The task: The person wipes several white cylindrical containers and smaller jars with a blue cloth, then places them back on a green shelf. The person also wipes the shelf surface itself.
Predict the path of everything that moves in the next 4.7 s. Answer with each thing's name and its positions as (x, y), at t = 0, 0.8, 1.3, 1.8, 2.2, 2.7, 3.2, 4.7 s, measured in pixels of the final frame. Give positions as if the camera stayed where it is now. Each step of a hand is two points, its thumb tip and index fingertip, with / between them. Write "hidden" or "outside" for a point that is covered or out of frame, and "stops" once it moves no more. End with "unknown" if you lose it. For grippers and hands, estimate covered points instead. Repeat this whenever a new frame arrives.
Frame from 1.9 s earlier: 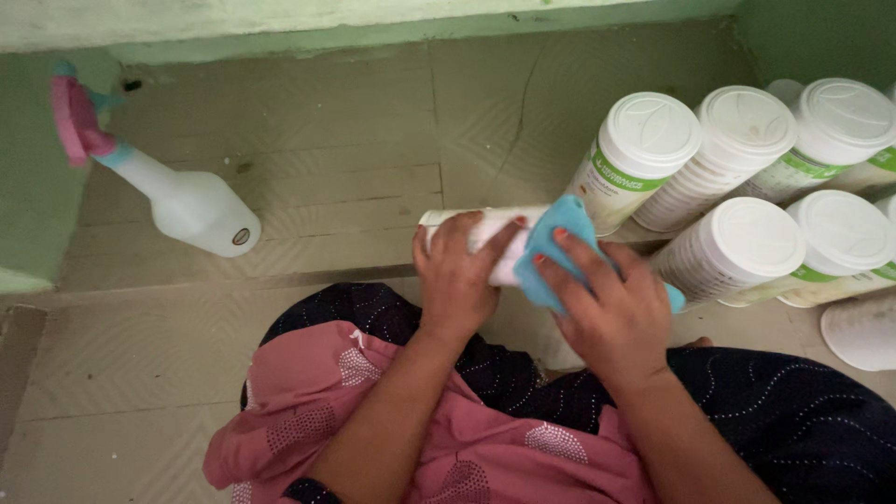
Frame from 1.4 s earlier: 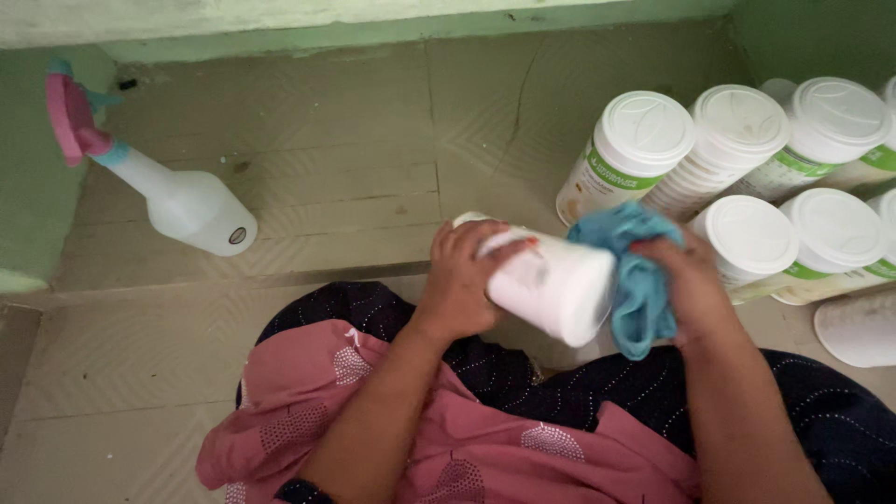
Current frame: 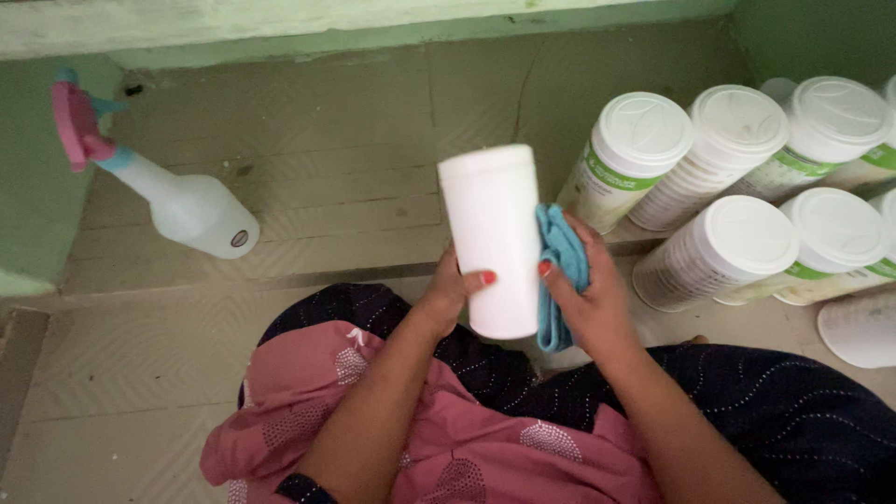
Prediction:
white cylindrical container with printed label: (494, 241) (523, 256) (525, 246) (511, 226) (483, 221) (522, 264) (463, 214) (513, 259)
blue cloth: (560, 273) (603, 249) (605, 239) (585, 235) (579, 235) (578, 225) (514, 260) (567, 260)
left hand: (496, 275)/(491, 228) (501, 302)/(514, 227) (501, 289)/(498, 218) (494, 279)/(473, 204) (502, 272)/(460, 204) (504, 288)/(504, 224) (442, 241)/(473, 223) (493, 265)/(510, 246)
right hand: (539, 265)/(558, 213) (603, 249)/(598, 204) (599, 253)/(602, 200) (581, 271)/(575, 217) (578, 262)/(576, 209) (568, 269)/(573, 208) (527, 310)/(500, 261) (551, 265)/(567, 213)

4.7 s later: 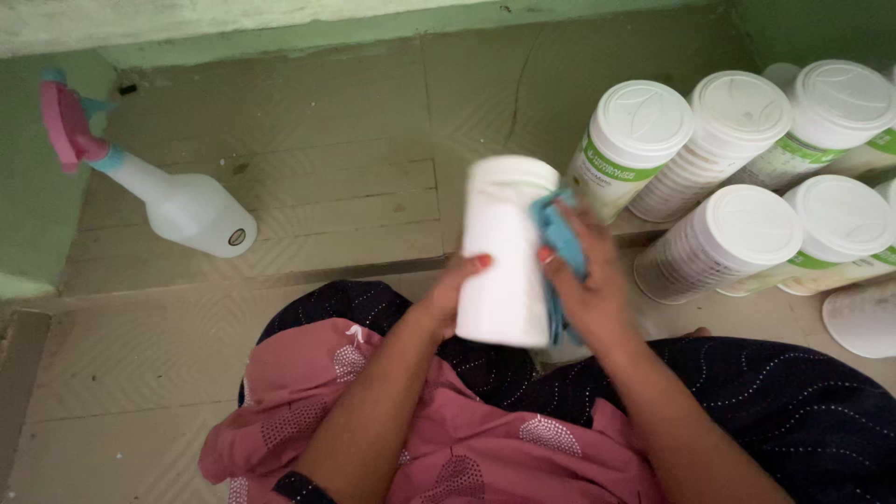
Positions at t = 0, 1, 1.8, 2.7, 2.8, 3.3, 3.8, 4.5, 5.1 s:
white cylindrical container with printed label: (508, 252) (497, 244) (457, 221) (423, 216) (449, 219) (462, 224) (465, 222) (446, 214) (507, 214)
blue cloth: (560, 252) (517, 248) (513, 271) (571, 277) (562, 278) (536, 271) (549, 263) (539, 297) (572, 246)
left hand: (487, 260)/(505, 239) (450, 234)/(496, 242) (431, 219)/(473, 216) (408, 223)/(430, 207) (431, 223)/(461, 213) (452, 232)/(476, 227) (447, 230)/(481, 224) (441, 225)/(462, 219) (529, 280)/(486, 209)
right hand: (544, 257)/(558, 205) (511, 306)/(499, 255) (514, 301)/(499, 257) (609, 229)/(605, 215) (599, 228)/(598, 210) (521, 265)/(556, 207) (557, 260)/(558, 206) (533, 279)/(533, 224) (565, 268)/(567, 213)

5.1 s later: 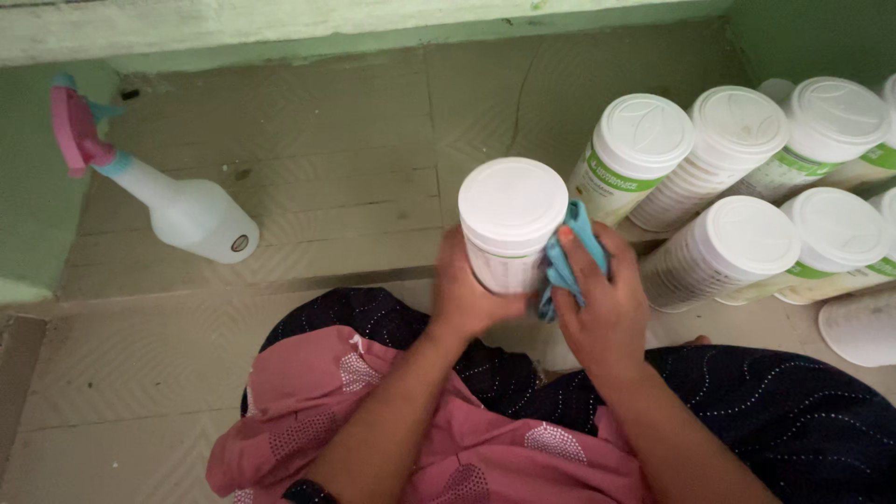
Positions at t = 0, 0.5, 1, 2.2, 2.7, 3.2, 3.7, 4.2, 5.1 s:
white cylindrical container with printed label: (510, 228) (518, 270) (548, 245) outside outside outside stops
blue cloth: (573, 262) (599, 287) (606, 314) outside outside outside outside outside outside
left hand: (529, 294)/(488, 223) (463, 277)/(526, 267) (539, 295)/(504, 218) outside outside outside outside outside (867, 226)/outside
right hand: (565, 283)/(569, 230) (605, 256)/(604, 210) (564, 306)/(602, 216) outside outside outside outside outside outside

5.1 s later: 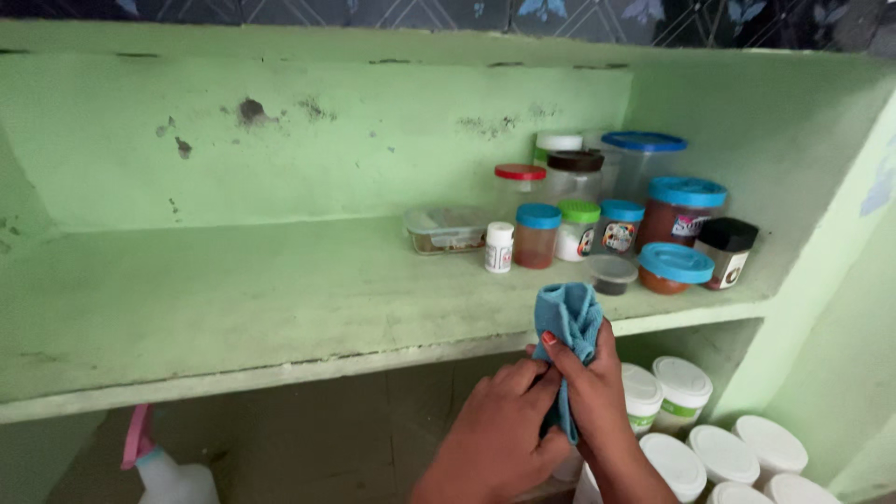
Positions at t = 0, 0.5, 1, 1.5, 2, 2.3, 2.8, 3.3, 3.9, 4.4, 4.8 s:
blue cloth: (566, 343) (589, 258) (570, 149) (553, 121) (545, 139) (539, 142) (535, 144) (507, 151) (514, 148) (561, 156) (558, 156)
white container with green-banded label: (556, 151) (556, 151) (556, 151) (556, 151) (556, 151) (531, 160) (527, 163) (498, 161) (517, 169) (504, 162) (492, 157)
left hand: (556, 432)/(557, 374) (477, 332)/(465, 274) (462, 333)/(438, 286) (438, 319)/(441, 282) (455, 325)/(444, 273) (459, 329)/(446, 271) (457, 323)/(444, 272) (451, 331)/(447, 277) (450, 326)/(448, 279) (453, 316)/(447, 272) (453, 318)/(442, 262)
right hand: (550, 339)/(566, 313) (581, 272)/(607, 218) (585, 156)/(589, 135) (558, 142)/(574, 134) (535, 157)/(557, 141) (529, 163)/(553, 135) (524, 163)/(553, 141) (502, 172)/(522, 154) (497, 166)/(525, 143) (507, 171)/(532, 154) (500, 168)/(523, 160)

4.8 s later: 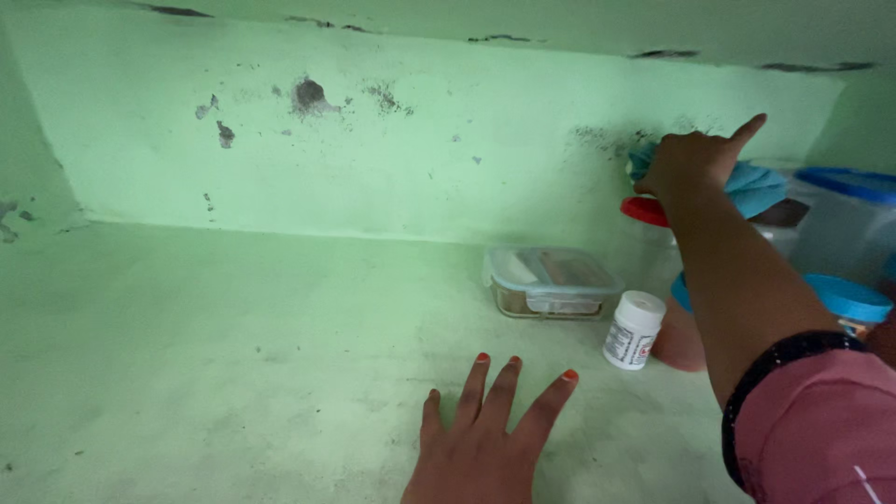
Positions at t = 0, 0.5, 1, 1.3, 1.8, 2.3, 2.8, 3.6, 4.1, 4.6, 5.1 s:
blue cloth: (739, 185) (668, 131) (666, 173) (682, 184) (708, 180) (696, 184) (695, 183) (702, 180) (706, 191) (725, 299) outside
white container with green-banded label: (634, 176) (593, 235) (593, 235) (593, 235) (590, 235) (596, 237) (593, 234) (603, 217) (574, 188) (548, 251) outside
left hand: (586, 464)/(572, 357) outside/(550, 367) (602, 437)/(553, 295) (595, 262)/(571, 197) (589, 244)/(591, 197) (599, 239)/(582, 204) (592, 247)/(576, 198) (606, 248)/(591, 179) (566, 198)/(551, 113) (550, 303)/(551, 143) unknown
right hand: (640, 192)/(676, 184) (631, 151)/(679, 138) (647, 196)/(685, 161) (670, 206)/(705, 180) (686, 199)/(733, 174) (675, 209)/(719, 177) (675, 209)/(718, 169) (678, 209)/(727, 168) (682, 215)/(730, 175) (700, 330)/(753, 269) outside

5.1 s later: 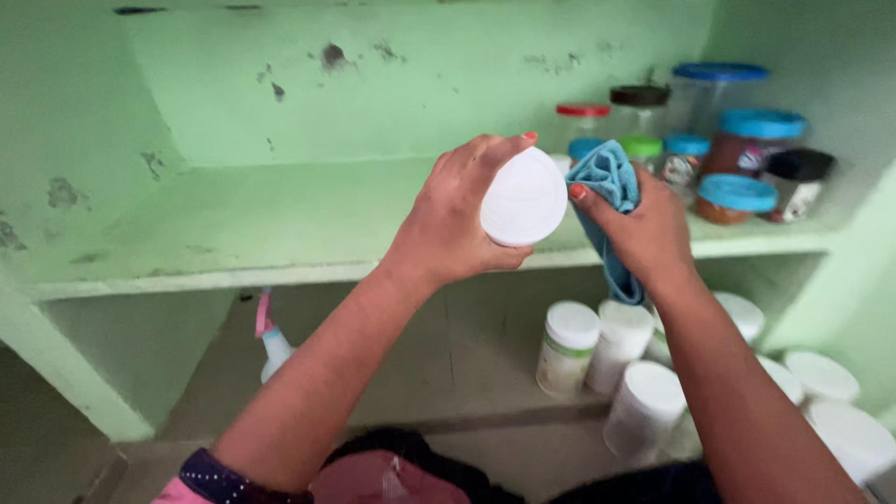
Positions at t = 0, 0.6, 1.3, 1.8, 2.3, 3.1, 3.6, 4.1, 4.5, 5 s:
blue cloth: (608, 203) (598, 411) (564, 394) (557, 399) (525, 406) (522, 413) (519, 411) (528, 402) stops
white container with green-banded label: (524, 199) (524, 366) (509, 377) (510, 378) (490, 370) stops
left hand: (519, 251)/(526, 141) (553, 405)/(511, 331) (529, 412)/(480, 350) (520, 411)/(483, 350) (510, 394)/(474, 350) (512, 391)/(478, 355) stops
right hand: (574, 194)/(597, 177) (565, 371)/(577, 363) (542, 385)/(545, 369) (545, 380)/(547, 375) (526, 423)/(512, 387) (528, 431)/(510, 393) (526, 429)/(510, 395) (529, 418)/(517, 384) stops

